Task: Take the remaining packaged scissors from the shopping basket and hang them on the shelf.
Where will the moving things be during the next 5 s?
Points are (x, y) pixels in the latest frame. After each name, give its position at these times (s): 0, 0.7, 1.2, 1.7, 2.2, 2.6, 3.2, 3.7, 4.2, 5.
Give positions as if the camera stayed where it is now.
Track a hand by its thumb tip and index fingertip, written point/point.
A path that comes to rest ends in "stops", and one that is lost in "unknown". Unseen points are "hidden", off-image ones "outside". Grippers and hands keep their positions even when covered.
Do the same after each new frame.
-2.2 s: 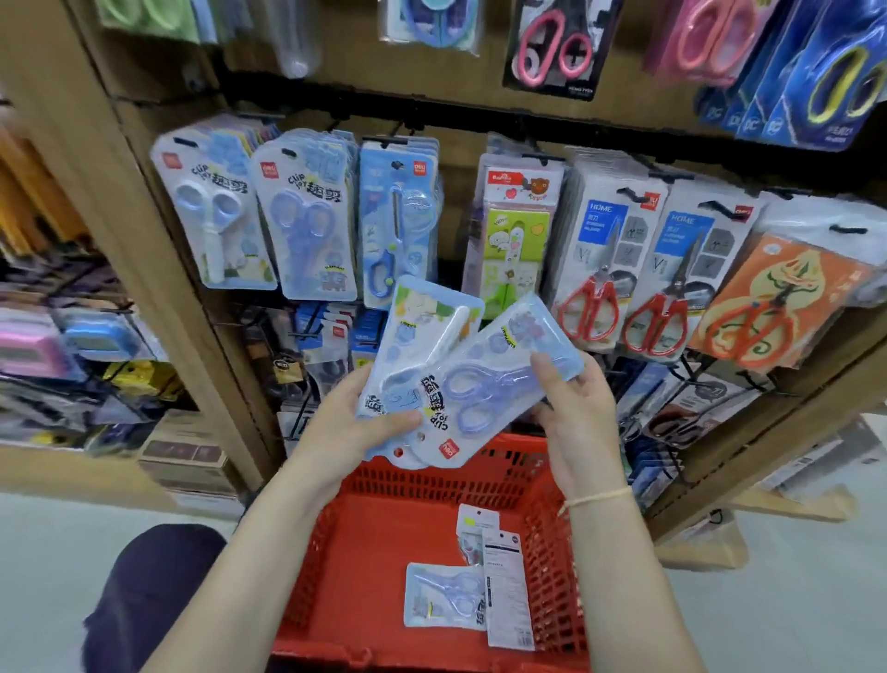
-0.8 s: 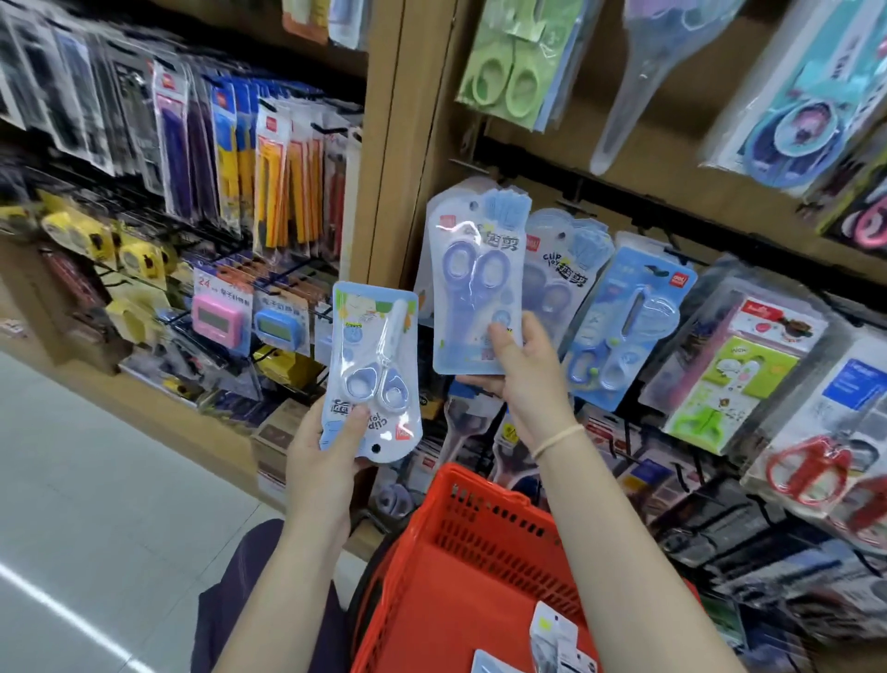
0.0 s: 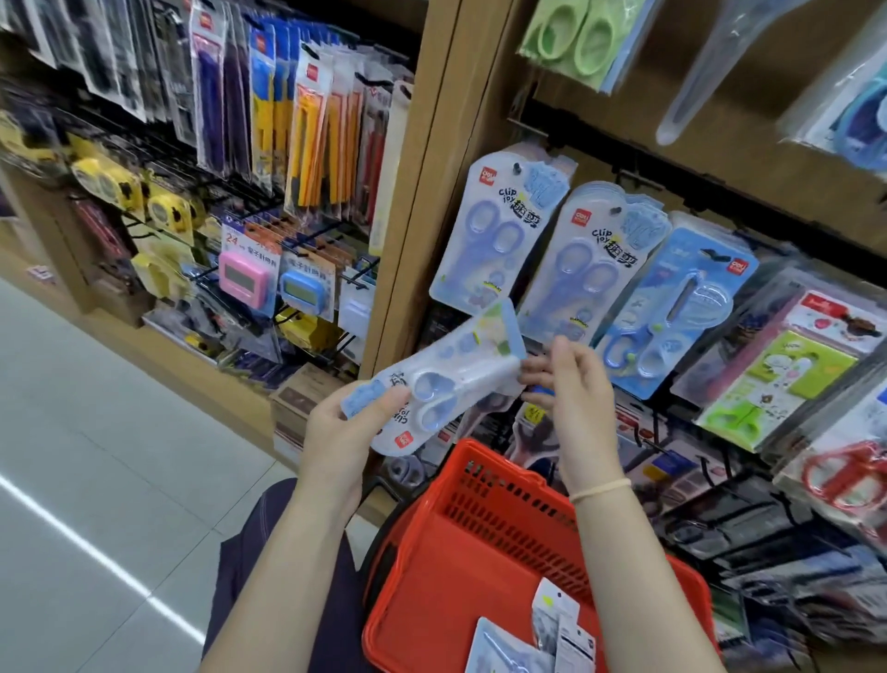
white scissors in pale blue pack: (441, 380) (577, 341) (584, 283) (583, 273) (562, 264) stops
lavender scissors in pale blue pack: (510, 655) (510, 655) (510, 655) (510, 655) (510, 655) (510, 667) (534, 615) (493, 624) (485, 616) (532, 568)
pink and purple scissors pack: (577, 649) (577, 649) (577, 649) (577, 649) (577, 649) (577, 649) (577, 649) outside (564, 643) (595, 580)
left hand: (409, 393)/(404, 391) (549, 408)/(539, 378) (558, 337)/(557, 322) (553, 318)/(552, 265) (481, 559)/(439, 504) (471, 574)/(436, 513) (547, 615)/(531, 593) (491, 611)/(493, 607) (486, 589)/(481, 586) (582, 559)/(562, 531)
right hand: (553, 340)/(543, 347) (601, 369)/(591, 354) (613, 307)/(598, 315) (588, 324)/(639, 264) (544, 552)/(552, 552) (504, 650)/(509, 631) (557, 603)/(562, 603) (543, 659)/(588, 654) (559, 626)/(561, 623) (590, 584)/(596, 586)

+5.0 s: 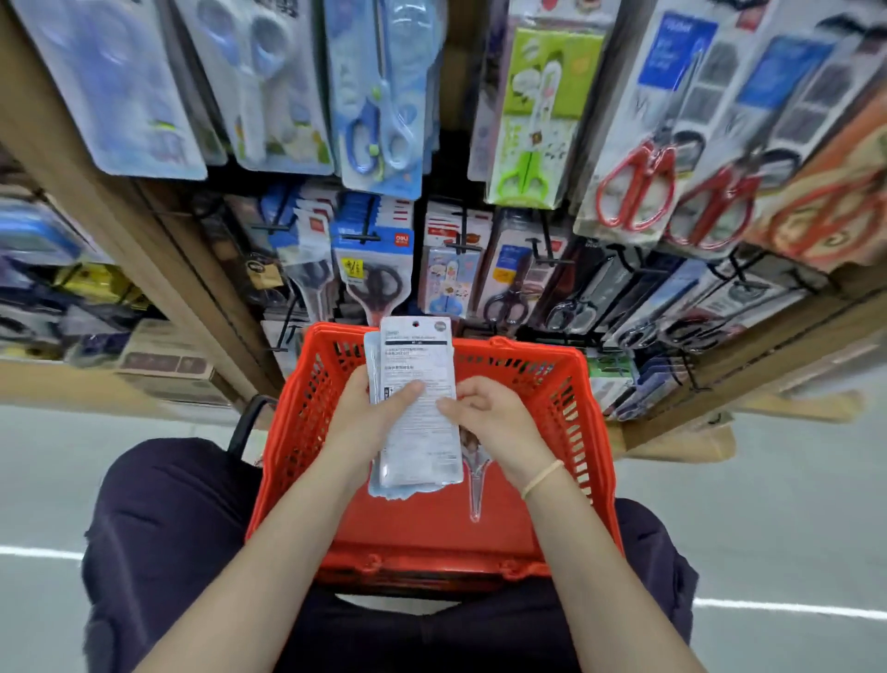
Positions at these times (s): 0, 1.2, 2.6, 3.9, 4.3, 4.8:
lavender scissors in pale blue pack: (377, 416) (372, 294) hidden outside (140, 58) (170, 30)
pink and purple scissors pack: (419, 402) (469, 246) outside outside stops
left hand: (424, 387)/(408, 369) (446, 307)/(435, 271) outside outside (147, 2)/(181, 20) (166, 47)/(147, 32)
right hand: (439, 405)/(447, 404) (469, 291)/(476, 281) outside outside (254, 113)/(256, 113) (226, 49)/(216, 38)

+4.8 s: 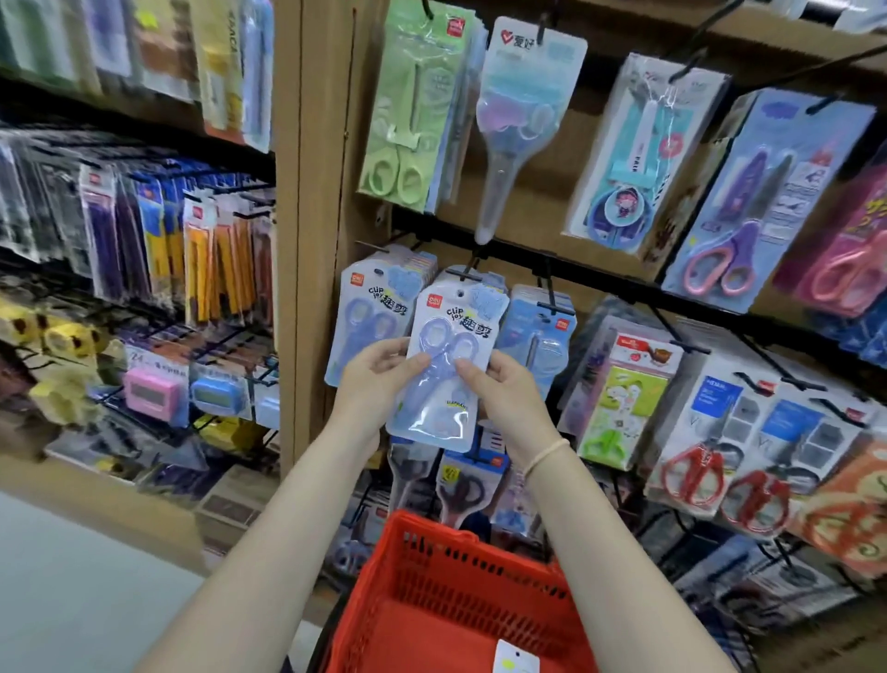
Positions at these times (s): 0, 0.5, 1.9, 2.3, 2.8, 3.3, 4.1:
lavender scissors in pale blue pack: (449, 361) (451, 359) hidden hidden (460, 341) stops
green scissors in narrow clear pack: (516, 659) (516, 659) outside outside (487, 565) (577, 454) (614, 204)
left hand: (427, 353)/(417, 343) (428, 352)/(420, 311) (416, 632)/(378, 579) (419, 629)/(379, 580) (471, 542)/(475, 554) (534, 434)/(537, 426) (607, 170)/(614, 128)
right hand: (458, 360)/(453, 352) (463, 357)/(498, 322) outside outside (475, 612)/(480, 590) (587, 456)/(561, 450) (661, 154)/(685, 134)

